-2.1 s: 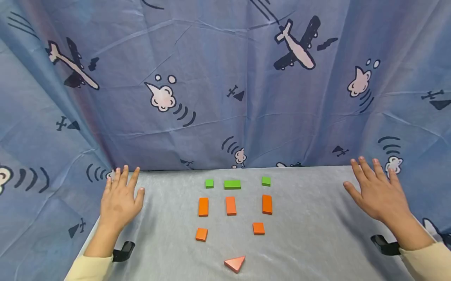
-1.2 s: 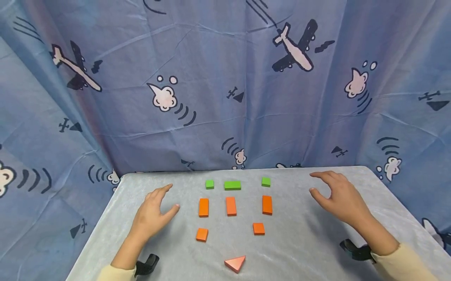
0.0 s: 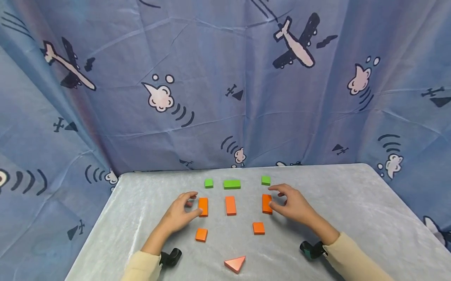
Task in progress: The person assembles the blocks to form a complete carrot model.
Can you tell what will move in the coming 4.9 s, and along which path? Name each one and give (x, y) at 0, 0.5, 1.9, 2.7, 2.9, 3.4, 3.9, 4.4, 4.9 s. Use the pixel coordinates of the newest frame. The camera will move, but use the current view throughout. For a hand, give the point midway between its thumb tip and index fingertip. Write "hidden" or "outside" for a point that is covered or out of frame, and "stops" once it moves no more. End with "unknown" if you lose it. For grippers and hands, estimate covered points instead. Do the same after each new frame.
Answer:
orange rectangular block: (203, 207) (203, 206) (213, 205) (217, 205) (218, 205) stops
orange rectangular block: (267, 204) (267, 203) (267, 203) (248, 203) (244, 204) (240, 204) stops
left hand: (208, 200) (211, 205) (222, 205) (225, 204) stops
right hand: (276, 196) (274, 201) (274, 203) (256, 202) (252, 203) (248, 204) stops

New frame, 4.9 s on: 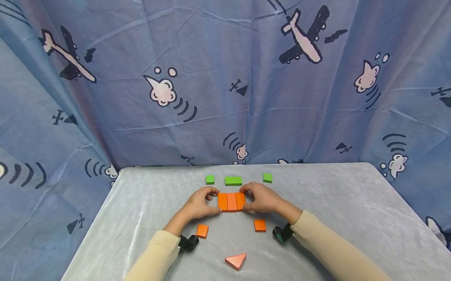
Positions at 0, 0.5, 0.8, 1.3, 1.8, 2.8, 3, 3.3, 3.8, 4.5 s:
right hand: (248, 199) (249, 182) (247, 179) (246, 180) (246, 180) (244, 187) stops

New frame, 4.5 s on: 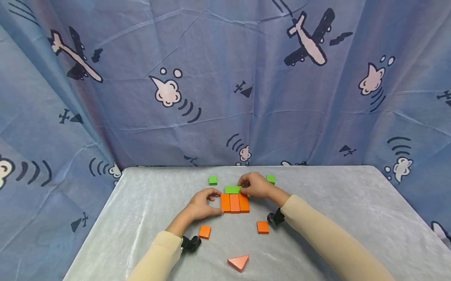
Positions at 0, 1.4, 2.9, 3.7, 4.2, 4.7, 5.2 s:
small green square block: (271, 180) hidden (267, 179) (247, 180) (244, 181) stops
right hand: (246, 189) (259, 179) (273, 179) (254, 180) (251, 181) stops

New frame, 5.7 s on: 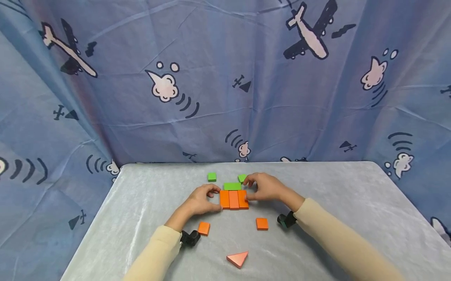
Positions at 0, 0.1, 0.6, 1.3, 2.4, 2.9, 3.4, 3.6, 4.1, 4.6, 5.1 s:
orange square block: (204, 229) (204, 229) (204, 229) (204, 229) (204, 229) (204, 229) (204, 229) (204, 229) (204, 229) (204, 229) (214, 226)
left hand: (230, 199) (230, 199) (224, 184) (219, 176) (227, 178) (227, 178) (226, 178) (224, 182) (216, 216) (212, 229) (220, 226)

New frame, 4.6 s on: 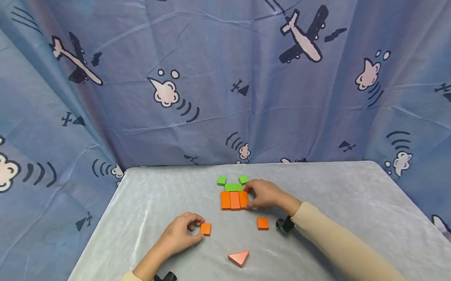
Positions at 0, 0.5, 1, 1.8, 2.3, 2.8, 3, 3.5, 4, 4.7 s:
orange square block: (206, 229) (215, 226) (228, 219) (230, 214) stops
orange square block: (263, 223) (263, 223) (263, 223) (263, 223) (263, 223) (263, 223) (263, 223) (263, 224) (262, 224) (242, 213)
left hand: (213, 228) (221, 226) (234, 218) (235, 214) (236, 214) (230, 201) stops
right hand: (253, 199) (252, 199) (252, 200) (252, 200) (252, 199) (253, 197) (258, 202) (269, 224) (269, 222) (249, 213)

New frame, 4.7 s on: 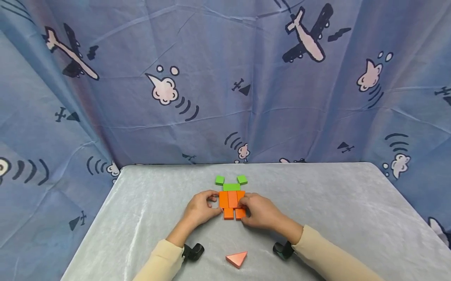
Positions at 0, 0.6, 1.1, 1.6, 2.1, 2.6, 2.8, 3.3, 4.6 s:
orange triangular block: (237, 258) (237, 258) (237, 258) (237, 258) (237, 258) (237, 258) (236, 258) (235, 234) (234, 220)
right hand: (248, 214) (247, 213) (247, 213) (247, 216) (244, 255) (244, 261) (244, 260) (242, 236) (242, 221)

